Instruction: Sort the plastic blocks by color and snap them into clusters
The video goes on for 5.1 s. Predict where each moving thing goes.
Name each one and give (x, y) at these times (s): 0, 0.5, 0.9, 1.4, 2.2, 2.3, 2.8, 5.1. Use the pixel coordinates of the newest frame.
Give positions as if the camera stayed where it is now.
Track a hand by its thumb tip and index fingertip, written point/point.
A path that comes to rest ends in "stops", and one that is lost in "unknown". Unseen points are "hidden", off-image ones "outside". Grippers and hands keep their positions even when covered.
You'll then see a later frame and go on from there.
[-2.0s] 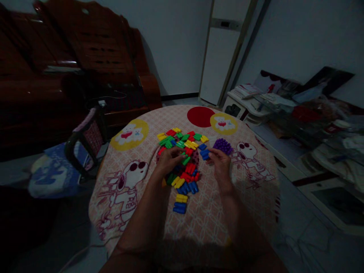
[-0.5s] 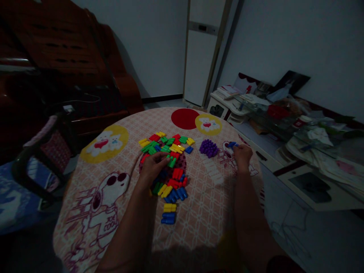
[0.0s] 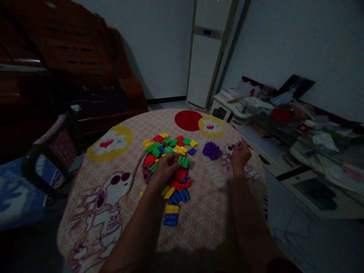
blue plastic block: hidden (165, 175) (165, 175) (169, 171) (241, 147) (240, 148) (240, 147) hidden
left hand: (183, 164)/(181, 156) (155, 155)/(153, 149) (143, 158)/(143, 153) (150, 157)/(150, 154) (151, 157)/(149, 154) (151, 157)/(150, 154) (150, 157)/(149, 154) (147, 156)/(146, 153)
right hand: (235, 145)/(237, 142) (190, 157)/(187, 155) (166, 179)/(162, 172) (171, 173)/(167, 170) (244, 150)/(243, 147) (243, 149)/(242, 147) (241, 148)/(240, 146) (242, 154)/(241, 149)

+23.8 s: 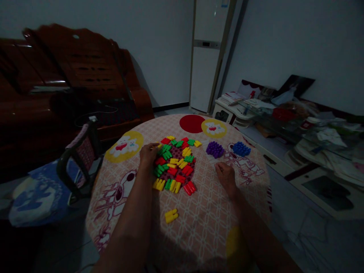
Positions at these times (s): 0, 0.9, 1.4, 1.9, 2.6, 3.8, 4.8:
yellow plastic block: hidden (226, 160) (250, 161) stops
yellow plastic block: (187, 151) (187, 151) (187, 151) (188, 150) (205, 154) (231, 166) hidden
yellow plastic block: hidden hidden hidden hidden (203, 161) (194, 151) (203, 157)
green plastic block: (189, 159) (189, 159) (189, 159) (189, 159) (199, 171) (196, 162) (204, 167)
right hand: (217, 166)/(214, 168) (230, 161)/(229, 162) (254, 161)/(254, 163) (235, 163)/(233, 159) (215, 164)/(211, 163) (233, 166)/(230, 163) (244, 162)/(243, 165)

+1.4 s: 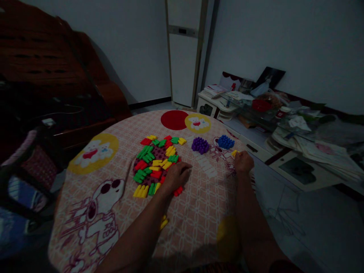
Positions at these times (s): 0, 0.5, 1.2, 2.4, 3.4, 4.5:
yellow plastic block: (171, 150) (172, 150) (190, 153) (217, 161) hidden (234, 157)
yellow plastic block: hidden hidden (189, 160) (178, 151) (187, 155) (202, 162)
green plastic block: (173, 159) (173, 159) (186, 170) (181, 162) (189, 166) (188, 179)
left hand: (189, 170)/(192, 169) (169, 152)/(170, 149) (185, 160)/(186, 151) (178, 152)/(177, 148) (187, 157)/(184, 154) (193, 167)/(195, 163)
right hand: (238, 153)/(238, 155) (221, 157)/(219, 154) (200, 161)/(197, 160) (219, 160)/(216, 157) (228, 156)/(228, 159) (207, 161)/(207, 165)

